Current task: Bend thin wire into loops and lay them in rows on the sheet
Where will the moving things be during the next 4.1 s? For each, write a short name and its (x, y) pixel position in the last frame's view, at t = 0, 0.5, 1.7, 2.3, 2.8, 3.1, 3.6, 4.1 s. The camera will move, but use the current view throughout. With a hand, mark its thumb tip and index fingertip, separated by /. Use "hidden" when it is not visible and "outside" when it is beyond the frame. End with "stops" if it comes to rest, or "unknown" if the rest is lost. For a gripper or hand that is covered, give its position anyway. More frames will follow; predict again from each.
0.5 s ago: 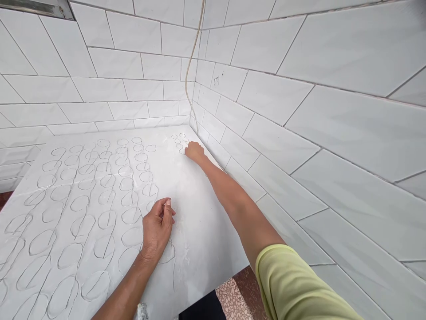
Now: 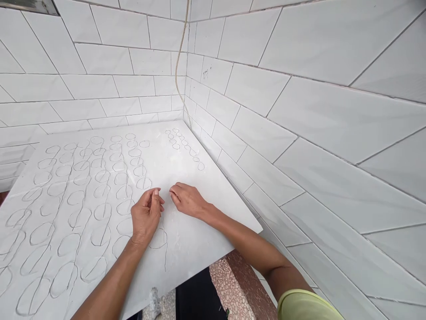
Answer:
small thin wire loop: hidden hidden hidden (159, 153) (159, 191) (160, 192) stops
left hand: (159, 192)/(162, 193) (121, 176)/(131, 178) (135, 191)/(139, 188) (140, 191)/(141, 185) (160, 196)/(150, 178) (155, 190)/(157, 189) (159, 192)/(159, 186) (163, 196)/(163, 196)
right hand: (172, 194)/(172, 199) (174, 196)/(173, 201) (164, 150)/(157, 147) (165, 155)/(163, 161) (163, 190)/(162, 195) (166, 189)/(162, 194) (169, 184)/(166, 188) (167, 193)/(163, 196)

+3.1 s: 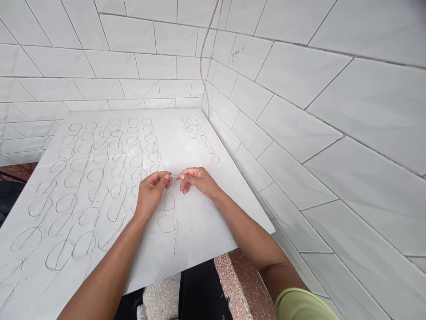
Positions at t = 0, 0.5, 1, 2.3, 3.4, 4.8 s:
left hand: (170, 175)/(172, 175) (174, 178)/(173, 171) (178, 181)/(177, 181) (171, 176)/(170, 181) (171, 195)/(169, 200) (183, 184)/(181, 191)
right hand: (181, 175)/(177, 180) (185, 171)/(180, 175) (181, 180)/(176, 182) (185, 185)/(171, 179) (184, 205)/(189, 213) (186, 180)/(180, 178)

